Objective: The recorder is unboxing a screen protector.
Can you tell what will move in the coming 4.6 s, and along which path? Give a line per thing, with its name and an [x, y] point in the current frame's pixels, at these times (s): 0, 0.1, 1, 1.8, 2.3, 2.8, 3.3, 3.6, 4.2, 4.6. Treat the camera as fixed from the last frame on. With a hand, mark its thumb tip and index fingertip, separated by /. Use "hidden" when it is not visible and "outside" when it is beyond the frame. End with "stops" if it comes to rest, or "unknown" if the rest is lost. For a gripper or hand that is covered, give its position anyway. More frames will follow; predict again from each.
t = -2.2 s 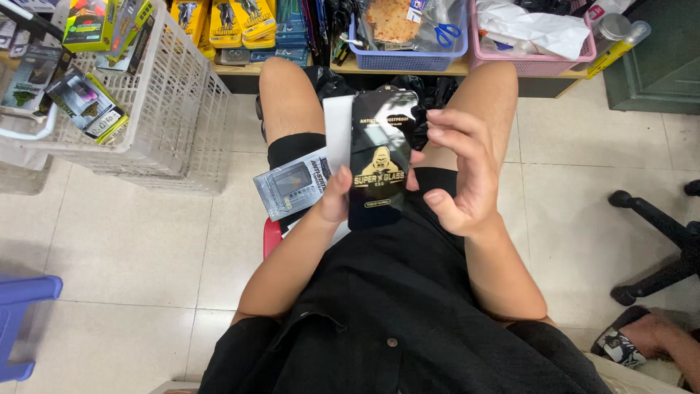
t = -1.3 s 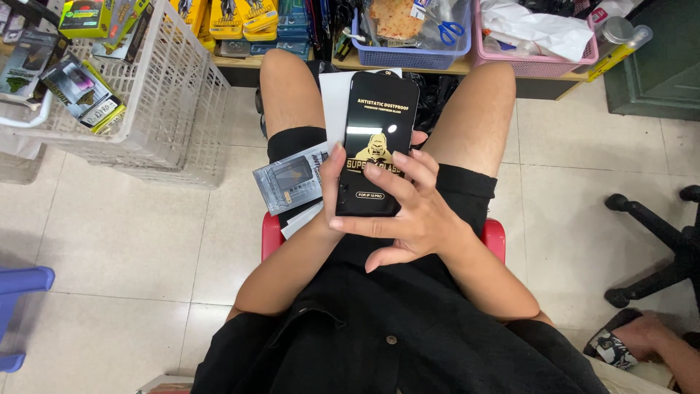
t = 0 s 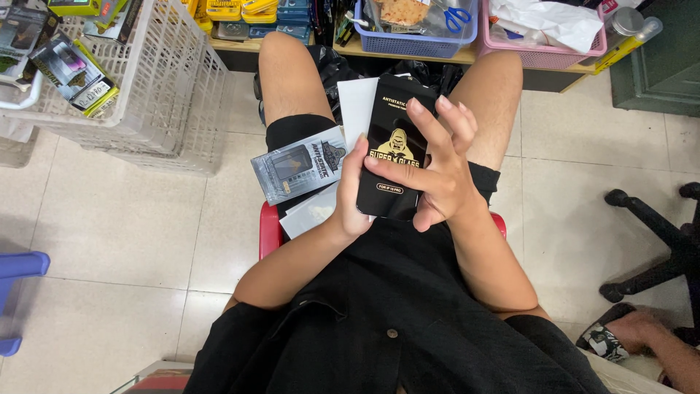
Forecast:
silver screen protector box: [300, 164] [300, 164] [300, 164] [300, 164] [300, 164] [300, 164] [300, 164] [300, 164] [283, 169] [346, 142]
black glass screen protector: [396, 148] [399, 147] [451, 220] [528, 180] [515, 168] [461, 159] hidden hidden hidden hidden
white translucent sleeve: [355, 107] [359, 107] [438, 199] [381, 172] [395, 171] [392, 171] [385, 166] [382, 162] [434, 133] [428, 116]
left hand: [355, 141]/[396, 143] [357, 149]/[397, 150] [406, 225]/[438, 213] [399, 174]/[402, 150] [404, 179]/[404, 140] [404, 181]/[394, 161] [393, 174]/[388, 154] [390, 170]/[387, 152] [349, 183]/[346, 141] [354, 173]/[351, 115]
right hand: [422, 235]/[370, 160] [427, 229]/[374, 155] [547, 176]/[512, 99] [591, 181]/[634, 167] [565, 169]/[611, 160] [488, 153]/[539, 139] [424, 171]/[435, 148] [398, 187]/[401, 160] [448, 142]/[453, 124] [451, 131]/[471, 114]

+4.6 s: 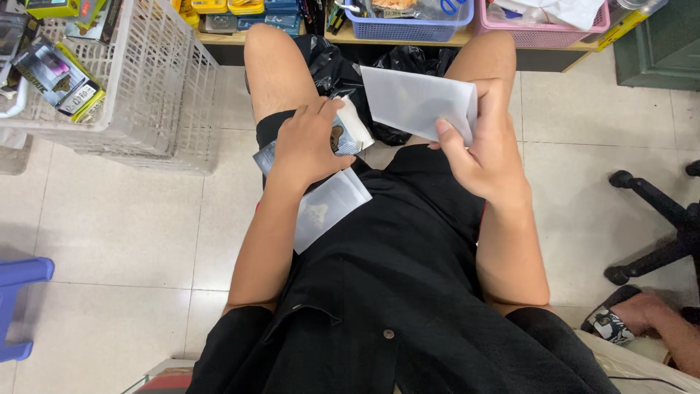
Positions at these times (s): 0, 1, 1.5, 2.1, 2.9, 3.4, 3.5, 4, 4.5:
silver screen protector box: [334, 136] [346, 114] [350, 126] [315, 126] [305, 137] [301, 142] [305, 141] [288, 153] [288, 153]
white translucent sleeve: [418, 104] [434, 140] [400, 123] hidden hidden hidden hidden hidden hidden
white translucent sleeve: [328, 208] [328, 208] [328, 208] [328, 208] [313, 204] [301, 206] [305, 205] [333, 186] [369, 226]
left hand: [347, 165]/[340, 106] [360, 139]/[343, 108] [368, 154]/[361, 101] [329, 158]/[321, 74] [334, 158]/[318, 89] [338, 156]/[324, 92] [343, 157]/[327, 92] [357, 144]/[344, 92] [408, 214]/[435, 181]
right hand: [442, 119]/[462, 100] [468, 154]/[488, 139] [451, 145]/[449, 121] [355, 189]/[356, 154] [352, 163]/[352, 153] [344, 176]/[343, 166] [349, 170]/[349, 161] [392, 142]/[392, 128] [415, 181]/[440, 170]

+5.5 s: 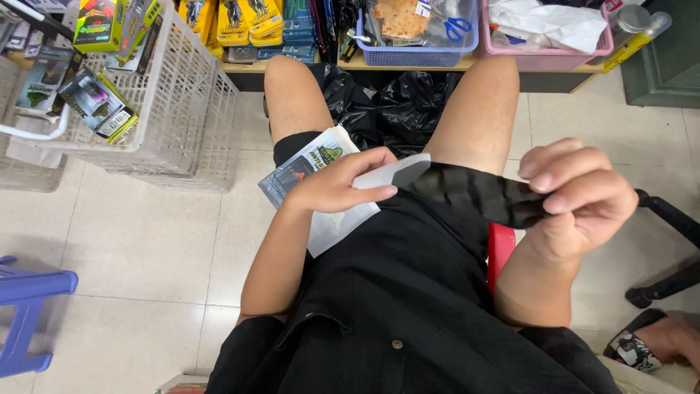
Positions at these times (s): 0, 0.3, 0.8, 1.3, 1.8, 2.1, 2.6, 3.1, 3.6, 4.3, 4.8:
black glass screen protector: [476, 195] [470, 256] [419, 205] [358, 147] [361, 145] [369, 142] [382, 151] [394, 163] [407, 179] [423, 200] [459, 172]
white translucent sleeve: [388, 175] [393, 164] [402, 182] [309, 113] [312, 112] [326, 111] [344, 115] [363, 124] [379, 138] [401, 161] [403, 175]
left hand: [395, 199]/[401, 179] [407, 179]/[423, 166] [393, 208]/[446, 168] [312, 130]/[393, 120] [319, 129]/[386, 110] [332, 128]/[376, 126] [344, 134]/[388, 129] [361, 142]/[400, 155] [379, 149]/[428, 174] [392, 170]/[426, 196] [409, 177]/[417, 154]
right hand: [548, 214]/[553, 202] [524, 230]/[518, 215] [451, 154]/[454, 150] [369, 258]/[351, 220] [354, 271]/[333, 225] [368, 245]/[341, 210] [400, 224]/[355, 181] [422, 193]/[374, 151] [452, 176]/[400, 126] [508, 125]/[448, 94] [455, 172]/[464, 161]

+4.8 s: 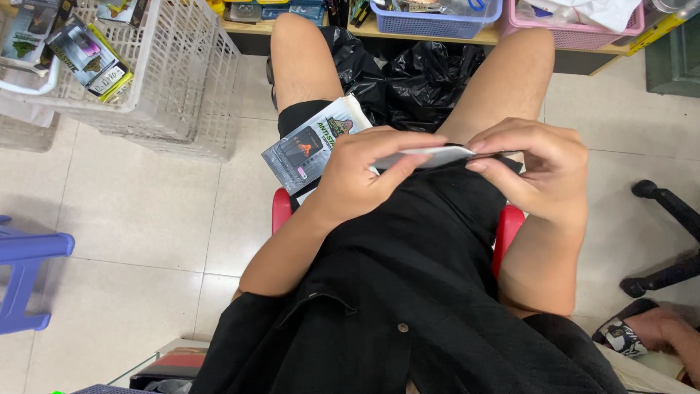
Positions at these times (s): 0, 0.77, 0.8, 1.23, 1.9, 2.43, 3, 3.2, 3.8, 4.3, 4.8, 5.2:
silver screen protector box: [308, 148] [308, 148] [308, 148] [308, 148] [308, 148] [308, 148] [357, 134] [365, 130] [376, 105] [392, 124] [393, 143] [352, 123]
black glass screen protector: [481, 156] [531, 139] [531, 140] [478, 138] hidden hidden hidden hidden hidden hidden hidden hidden
white translucent sleeve: [424, 158] [401, 146] [401, 146] [405, 152] [406, 153] [409, 149] [477, 114] [475, 104] [480, 131] [460, 131] hidden hidden
left hand: [425, 159]/[437, 134] [403, 148]/[396, 96] [404, 149]/[396, 95] [412, 160]/[410, 140] [409, 155]/[407, 134] [409, 151]/[409, 130] [373, 166]/[366, 109] [370, 160]/[365, 99] [388, 128]/[371, 90] [402, 147]/[400, 89] [398, 196]/[395, 91] [359, 156]/[363, 66]
right hand: [475, 156]/[487, 144] [608, 144]/[665, 120] [601, 144]/[658, 121] [504, 132]/[556, 114] [437, 162]/[437, 135] [423, 165]/[430, 122] [520, 111]/[530, 107] [519, 107]/[531, 96] [529, 158]/[574, 148] [477, 154]/[511, 127] [450, 242]/[471, 175] [377, 161]/[384, 135]

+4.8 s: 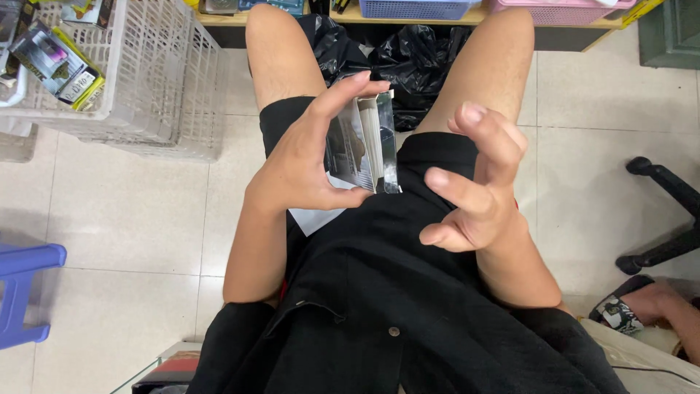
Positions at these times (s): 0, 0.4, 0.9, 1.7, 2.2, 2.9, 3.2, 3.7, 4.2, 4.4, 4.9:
silver screen protector box: [359, 142] [321, 119] [321, 123] [277, 187] stops
black glass screen protector: hidden hidden hidden hidden hidden hidden [517, 168] [442, 209] [400, 192] [361, 141] [352, 138]
white translucent sleeve: [315, 218] [315, 218] [337, 176] [418, 190] [395, 195] [399, 198] [395, 175] [437, 203] [392, 149] [316, 79] [307, 111]
left hand: [372, 194]/[357, 86] [336, 152]/[331, 58] [338, 154]/[325, 70] [421, 220]/[455, 162] [411, 217]/[436, 166] [399, 212]/[420, 165] [383, 178]/[406, 150] [404, 230]/[450, 197] [378, 198]/[431, 168] [326, 134]/[392, 112] [308, 113]/[391, 100]
right hand: [423, 243]/[439, 174] [355, 156]/[362, 127] [365, 159]/[366, 147] [447, 146]/[468, 145] [446, 182]/[451, 165] [436, 177]/[444, 160] [641, 172]/[625, 157] [474, 180]/[470, 165] [446, 163]/[449, 123] [386, 226]/[393, 173] [342, 261]/[319, 215]

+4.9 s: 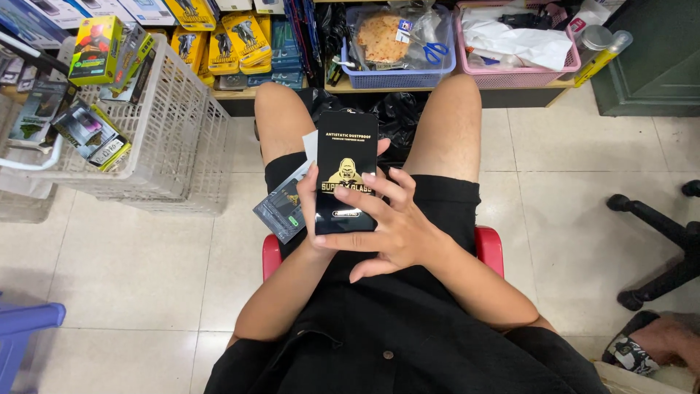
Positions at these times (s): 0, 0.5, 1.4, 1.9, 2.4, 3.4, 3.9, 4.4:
black glass screen protector: [347, 175] [349, 166] [375, 185] [388, 204] [396, 208] [460, 188] [469, 168] [419, 169]
white translucent sleeve: [311, 147] [308, 132] [342, 140] [366, 151] [374, 157] [382, 188] [379, 197] [377, 190]
left hand: [310, 157]/[376, 144] [311, 164]/[354, 157] [340, 171]/[379, 175] [358, 185]/[405, 204] [368, 191]/[413, 206] [374, 187]/[373, 177] [380, 195]/[376, 171] [382, 188]/[375, 175]
right hand: [344, 282]/[322, 241] [360, 265]/[329, 224] [407, 210]/[357, 170] [434, 207]/[384, 158] [444, 186]/[399, 140] [506, 162]/[534, 145] [525, 155]/[562, 146] [453, 167]/[478, 156]

